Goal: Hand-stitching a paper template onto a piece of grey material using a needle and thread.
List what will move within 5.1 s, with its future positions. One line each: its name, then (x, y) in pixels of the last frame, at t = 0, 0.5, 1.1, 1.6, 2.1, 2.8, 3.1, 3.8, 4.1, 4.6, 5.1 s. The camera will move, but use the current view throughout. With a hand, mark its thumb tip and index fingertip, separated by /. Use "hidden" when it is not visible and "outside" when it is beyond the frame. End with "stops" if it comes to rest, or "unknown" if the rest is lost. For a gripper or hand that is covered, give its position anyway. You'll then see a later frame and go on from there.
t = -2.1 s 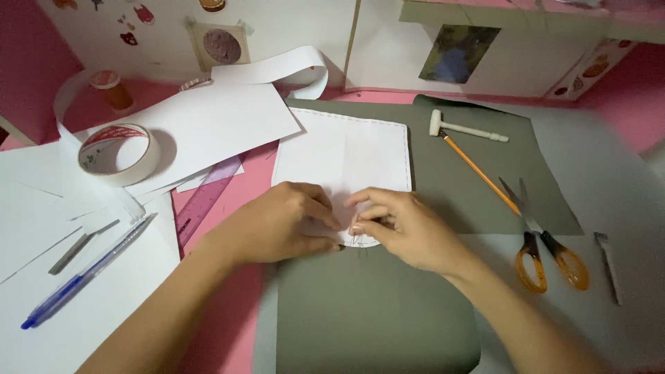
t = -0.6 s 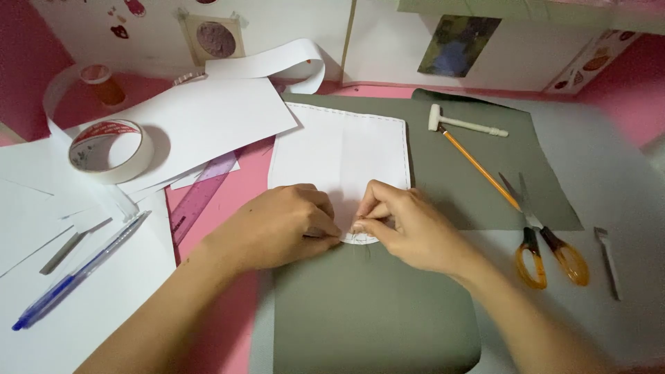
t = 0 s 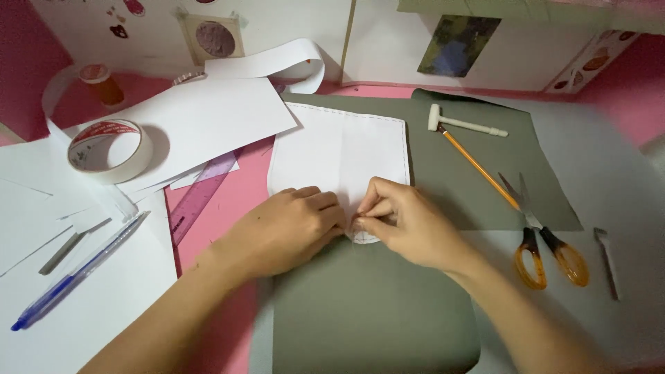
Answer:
white paper template backed with grey material: (339, 171) (343, 168) (344, 167) (340, 165) (340, 157) (335, 157) (341, 166) (341, 161) stops
sewing needle with thread: (352, 228) (355, 223) (354, 218) hidden hidden hidden hidden (381, 182) (366, 206) stops
left hand: (332, 231)/(330, 228) (340, 214)/(338, 212) (340, 217)/(337, 215) (341, 214)/(339, 214) (341, 194)/(336, 200) (340, 196)/(336, 208) (349, 238)/(362, 217) (354, 233)/(364, 229) (353, 232)/(360, 230) stops
right hand: (365, 225)/(365, 217) (362, 216)/(366, 207) (360, 213)/(355, 213) (441, 140)/(450, 127) (355, 216)/(351, 221) (616, 137)/(623, 143) (651, 144)/(648, 146) (395, 179)/(382, 177) (371, 207)/(364, 197) (375, 207)/(367, 201) (375, 207)/(367, 201)

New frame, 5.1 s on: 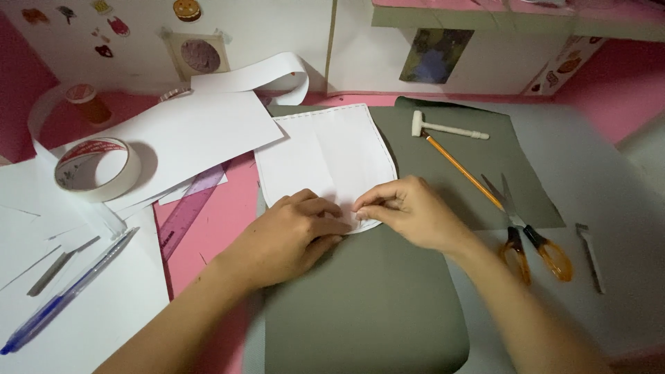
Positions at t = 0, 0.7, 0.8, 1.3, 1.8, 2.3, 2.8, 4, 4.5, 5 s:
sewing needle with thread: (353, 215) (355, 216) (355, 216) (356, 212) (350, 198) (350, 198) (345, 198) (362, 198) hidden hidden
left hand: (337, 239)/(343, 236) (330, 230)/(333, 229) (333, 224)/(334, 225) (342, 224)/(343, 220) (333, 205)/(333, 217) (333, 204)/(334, 215) (333, 205)/(333, 217) (336, 222)/(336, 222) (335, 227)/(335, 228) (336, 229)/(337, 231)
right hand: (362, 213)/(353, 207) (363, 214)/(354, 210) (362, 213)/(354, 209) (361, 207)/(355, 202) (359, 191)/(355, 186) (358, 192)/(350, 192) (357, 191)/(347, 196) (371, 178)/(364, 188) (358, 202)/(353, 206) (527, 131)/(528, 120)

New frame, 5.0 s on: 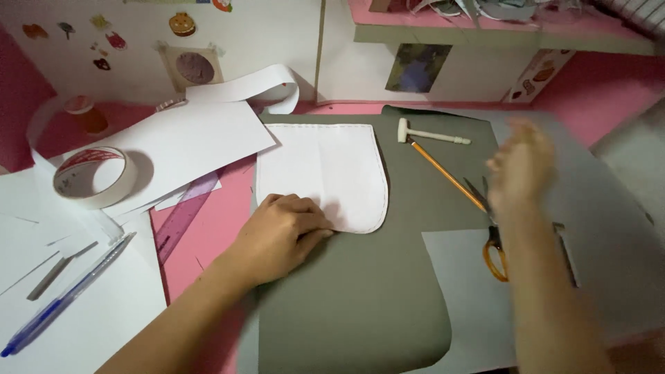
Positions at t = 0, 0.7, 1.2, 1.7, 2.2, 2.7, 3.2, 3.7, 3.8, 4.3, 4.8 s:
white paper template backed with grey material: (321, 178) (322, 180) (332, 183) (339, 178) (345, 193) stops
sewing needle with thread: hidden (370, 208) (363, 190) (358, 175) hidden hidden hidden hidden hidden hidden hidden
left hand: (327, 231)/(329, 233) (332, 245)/(334, 232) (347, 236)/(341, 251) (305, 182)/(308, 204) (315, 214)/(322, 230) (316, 219)/(320, 239) (320, 205)/(326, 217) (321, 197)/(325, 172) (332, 203)/(337, 187) (322, 202)/(323, 195) (316, 197)/(317, 194)
right hand: (505, 137)/(505, 127) (366, 217)/(360, 216) (371, 180)/(361, 154) (364, 185)/(357, 167) (441, 139)/(435, 135) (483, 139)/(479, 131) (460, 129)/(463, 118) (359, 181)/(353, 167) (346, 193)/(340, 178) (338, 215)/(323, 199) (336, 218)/(329, 193)

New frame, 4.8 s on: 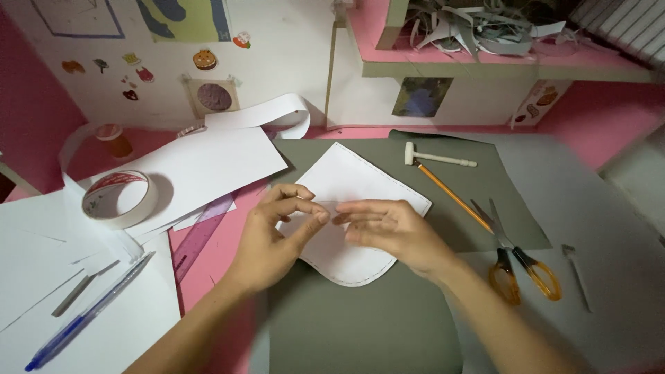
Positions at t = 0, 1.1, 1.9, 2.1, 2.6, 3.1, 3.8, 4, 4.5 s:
sewing needle with thread: hidden hidden hidden hidden hidden (369, 228) (338, 267) stops
left hand: (325, 218)/(325, 215) (331, 222)/(331, 195) (341, 267)/(347, 266) (350, 266)/(361, 260) (333, 268)/(338, 263) (314, 272)/(326, 254) (322, 279)/(332, 277) stops
right hand: (343, 239)/(337, 215) (355, 204)/(341, 205) (500, 154)/(495, 157) (450, 154)/(445, 150) (423, 177)/(414, 193) (377, 230)/(379, 234) (343, 263)/(339, 257) stops

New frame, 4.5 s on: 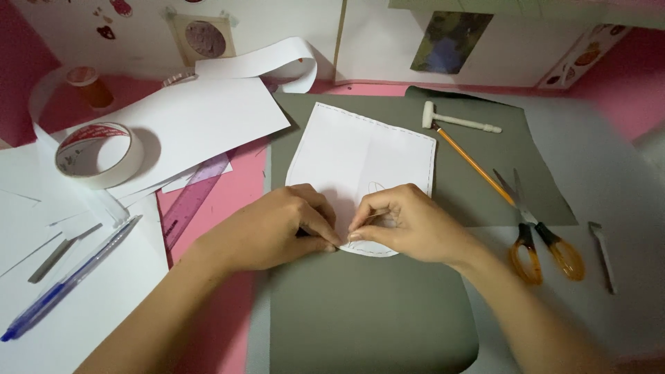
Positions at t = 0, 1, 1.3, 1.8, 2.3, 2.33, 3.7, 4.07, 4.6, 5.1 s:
white paper template backed with grey material: (361, 180) (364, 176) (364, 178) (357, 164) (354, 164) (353, 162) (360, 183) (355, 177) stops
sewing needle with thread: (349, 240) (351, 234) (351, 233) hidden hidden hidden hidden (383, 185) (370, 232) (371, 231)
left hand: (331, 251)/(338, 250) (339, 229)/(333, 227) (344, 232)/(340, 232) (336, 196)/(336, 200) (341, 191)/(347, 194) (340, 190)/(345, 192) (368, 260)/(372, 247) (356, 251)/(360, 242) stops
right hand: (355, 234)/(351, 233) (352, 228)/(347, 223) (358, 218)/(352, 218) (409, 147)/(423, 124) (366, 190)/(357, 197) (372, 188)/(361, 197) (528, 116)/(540, 97) (398, 185)/(387, 177) (375, 223)/(367, 221) (373, 224)/(368, 225)

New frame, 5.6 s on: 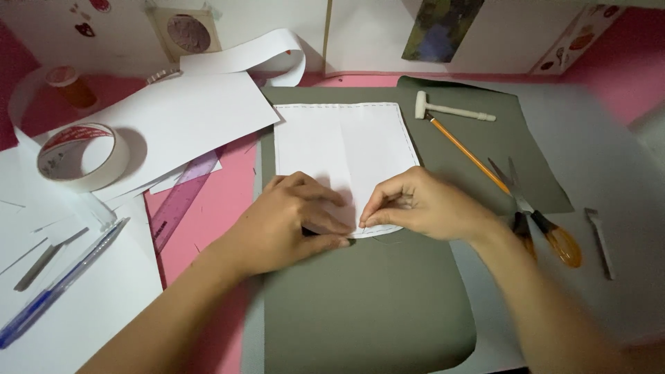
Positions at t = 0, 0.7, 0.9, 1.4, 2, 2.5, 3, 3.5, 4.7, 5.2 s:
white paper template backed with grey material: (346, 169) (348, 165) (349, 157) (348, 154) (346, 155) (345, 155) (345, 158) (344, 160) (351, 173) (352, 182)
sewing needle with thread: (364, 229) (362, 221) (358, 204) (355, 179) (346, 182) (346, 182) (336, 191) hidden (620, 106) hidden
left hand: (345, 245)/(350, 237) (343, 216)/(341, 215) (347, 208)/(345, 212) (330, 187)/(336, 191) (329, 187)/(336, 186) (330, 189)/(334, 187) (333, 196)/(331, 191) (341, 202)/(341, 196) (342, 226)/(343, 228) (349, 263)/(359, 251)
right hand: (365, 222)/(362, 225) (363, 218)/(361, 219) (366, 192)/(362, 191) (363, 181)/(359, 186) (362, 179)/(356, 184) (360, 179)/(356, 184) (348, 190)/(346, 199) (393, 141)/(373, 169) (632, 115)/(630, 111) (552, 109)/(555, 94)

